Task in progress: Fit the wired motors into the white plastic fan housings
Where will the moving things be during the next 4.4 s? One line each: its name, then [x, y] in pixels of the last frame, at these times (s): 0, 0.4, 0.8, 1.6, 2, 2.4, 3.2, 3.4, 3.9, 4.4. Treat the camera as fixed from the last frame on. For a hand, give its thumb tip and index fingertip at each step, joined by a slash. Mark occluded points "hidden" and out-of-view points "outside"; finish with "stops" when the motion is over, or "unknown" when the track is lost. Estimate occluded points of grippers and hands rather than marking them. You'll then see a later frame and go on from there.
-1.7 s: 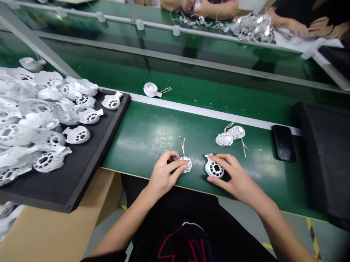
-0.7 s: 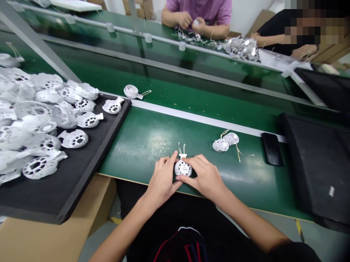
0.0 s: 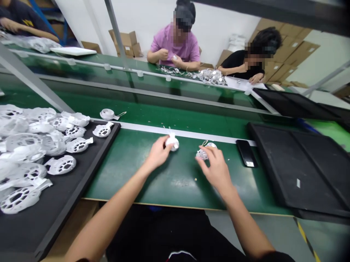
white wired motor: [173, 144] [111, 114] stops
white plastic fan housing: [173, 143] [111, 114] stops
white wired motor: [203, 154] [185, 176] [185, 176] [184, 178] [185, 177] [193, 162] stops
white wired motor: hidden hidden hidden [147, 137] [147, 137] [142, 146] [166, 183] [166, 182] [162, 185] [163, 173]
left hand: [172, 144]/[172, 138] [169, 138]/[167, 127] [186, 183]/[185, 164] [186, 183]/[186, 169] [175, 169]/[171, 156] [145, 149]/[142, 142] [170, 192]/[170, 175] [171, 193]/[169, 175] [162, 192]/[158, 170] [11, 196]/outside
right hand: [195, 161]/[196, 151] [187, 172]/[186, 169] [182, 162]/[181, 165] [185, 177]/[184, 174] [185, 179]/[184, 174] [195, 162]/[196, 153] [168, 185]/[167, 182] [168, 185]/[166, 183] [167, 187]/[165, 182] [167, 175]/[166, 171]

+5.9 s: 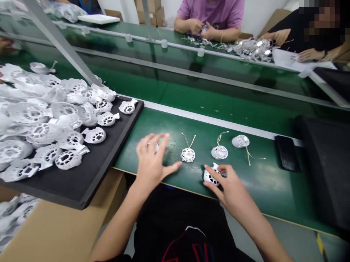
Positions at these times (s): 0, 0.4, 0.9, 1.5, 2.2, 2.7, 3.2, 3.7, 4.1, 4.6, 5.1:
white wired motor: [220, 152] [220, 152] [220, 152] [220, 152] [224, 151] [221, 162] [222, 161] [222, 159] [234, 158] [227, 94] [177, 87]
white wired motor: [188, 155] [192, 167] [192, 167] [156, 122] [132, 82] stops
white plastic fan housing: [212, 175] [207, 169] [192, 165] [156, 122] [132, 82] stops
white plastic fan housing: [155, 147] [151, 148] [151, 148] [151, 148] [247, 176] [221, 161] [222, 160] [222, 159] [234, 157] [227, 94] [177, 87]
white wired motor: hidden hidden hidden hidden hidden hidden [253, 96] [253, 96] [253, 96] [253, 96] [207, 110]
left hand: [180, 162]/[169, 135] [191, 174]/[191, 148] [189, 175]/[188, 148] [162, 125]/[159, 115] [227, 162]/[227, 140] [211, 170]/[216, 144] [210, 171]/[217, 143] [211, 170]/[216, 144] [219, 154]/[219, 152] [212, 95]/[208, 95] [193, 114]/[188, 96]
right hand: [208, 183]/[205, 167] [201, 179]/[204, 160] [189, 175]/[190, 159] [163, 159]/[166, 138] [242, 181]/[247, 165] [217, 168]/[219, 153] [215, 168]/[216, 154] [214, 168]/[217, 154] [215, 165]/[218, 151] [217, 108]/[221, 92] [199, 121]/[199, 108]

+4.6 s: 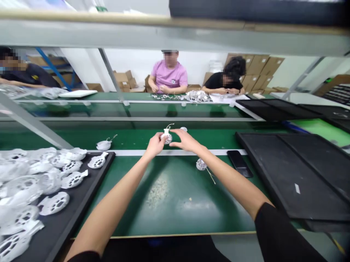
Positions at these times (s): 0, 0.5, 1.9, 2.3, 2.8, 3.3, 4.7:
white wired motor: [167, 138] [124, 146] stops
white plastic fan housing: [167, 138] [124, 146] stops
white wired motor: [183, 130] [162, 149] [165, 192] [168, 195] [170, 196] [177, 184] [176, 190]
white plastic fan housing: [14, 246] [14, 246] [14, 246] [14, 246] [14, 246] [15, 242] [176, 189]
left hand: [166, 136]/[165, 135] [155, 154]/[148, 141] [161, 197]/[170, 191] [172, 203]/[169, 186] [176, 202]/[170, 188] [34, 237]/[27, 221] [170, 196]/[161, 170]
right hand: [172, 144]/[172, 132] [163, 157]/[161, 146] [173, 189]/[172, 191] [170, 194]/[170, 189] [169, 195]/[168, 194] [175, 189]/[174, 182] [169, 192]/[168, 180]

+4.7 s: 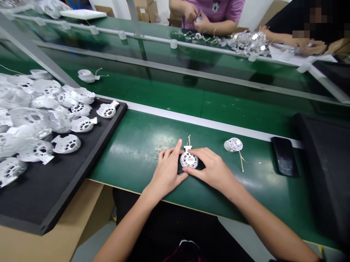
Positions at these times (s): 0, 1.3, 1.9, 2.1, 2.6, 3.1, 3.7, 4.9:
white wired motor: [234, 145] [208, 153] [203, 151] stops
white wired motor: [189, 161] [153, 94] stops
white plastic fan housing: [189, 160] [153, 94] stops
white wired motor: hidden hidden [201, 108] [201, 108] [201, 108] [191, 109] [168, 182] [158, 191]
white plastic fan housing: [67, 143] [67, 143] [67, 143] [67, 143] [98, 138] [228, 137] [228, 143] [222, 154]
left hand: [185, 169]/[181, 139] [209, 165]/[217, 148] [212, 164]/[207, 148] [199, 159]/[196, 140] [104, 147]/[100, 131] [191, 119]/[195, 96] [180, 185]/[172, 157] [175, 187]/[174, 163]
right hand: [186, 168]/[187, 153] [231, 150]/[227, 147] [209, 152]/[206, 152] [207, 155]/[206, 153] [211, 158]/[207, 149] [224, 144]/[229, 129] [185, 180]/[180, 166] [221, 152]/[224, 139]

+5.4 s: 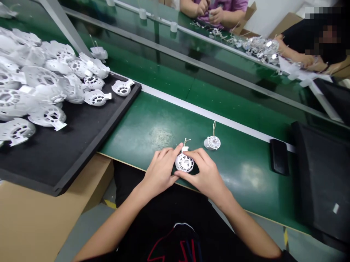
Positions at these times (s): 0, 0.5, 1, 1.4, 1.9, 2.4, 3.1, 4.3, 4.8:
white wired motor: [212, 143] [212, 143] [212, 143] [212, 143] [212, 142] [211, 142] [208, 141] [203, 93] [189, 89]
white wired motor: [184, 162] [182, 161] [199, 85] [203, 61] stops
white plastic fan housing: [184, 162] [182, 161] [199, 85] [203, 61] stops
white plastic fan housing: [122, 88] [122, 88] [122, 88] [122, 88] [208, 142] [206, 142] [204, 141] [202, 93] [189, 89]
left hand: [179, 170]/[183, 144] [178, 174]/[183, 146] [194, 99]/[195, 93] [158, 88]/[159, 79] [211, 132]/[207, 112] [206, 148]/[214, 124] [209, 145]/[214, 133] [200, 101]/[209, 92] unknown
right hand: [178, 172]/[182, 154] [176, 171]/[179, 156] [213, 137]/[219, 118] [228, 129]/[227, 121] [215, 149]/[228, 123] [210, 147]/[216, 134] [208, 146]/[212, 137] [234, 134]/[237, 122] unknown

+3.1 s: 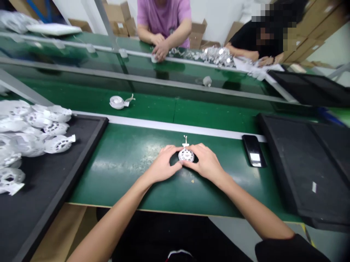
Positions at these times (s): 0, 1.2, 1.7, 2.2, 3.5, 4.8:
white wired motor: [186, 155] [172, 110] [159, 109] stops
white plastic fan housing: [186, 154] [172, 110] [159, 109] stops
left hand: [183, 162]/[186, 148] [167, 120]/[174, 111] unknown
right hand: [183, 163]/[185, 152] [206, 143]/[208, 130] unknown

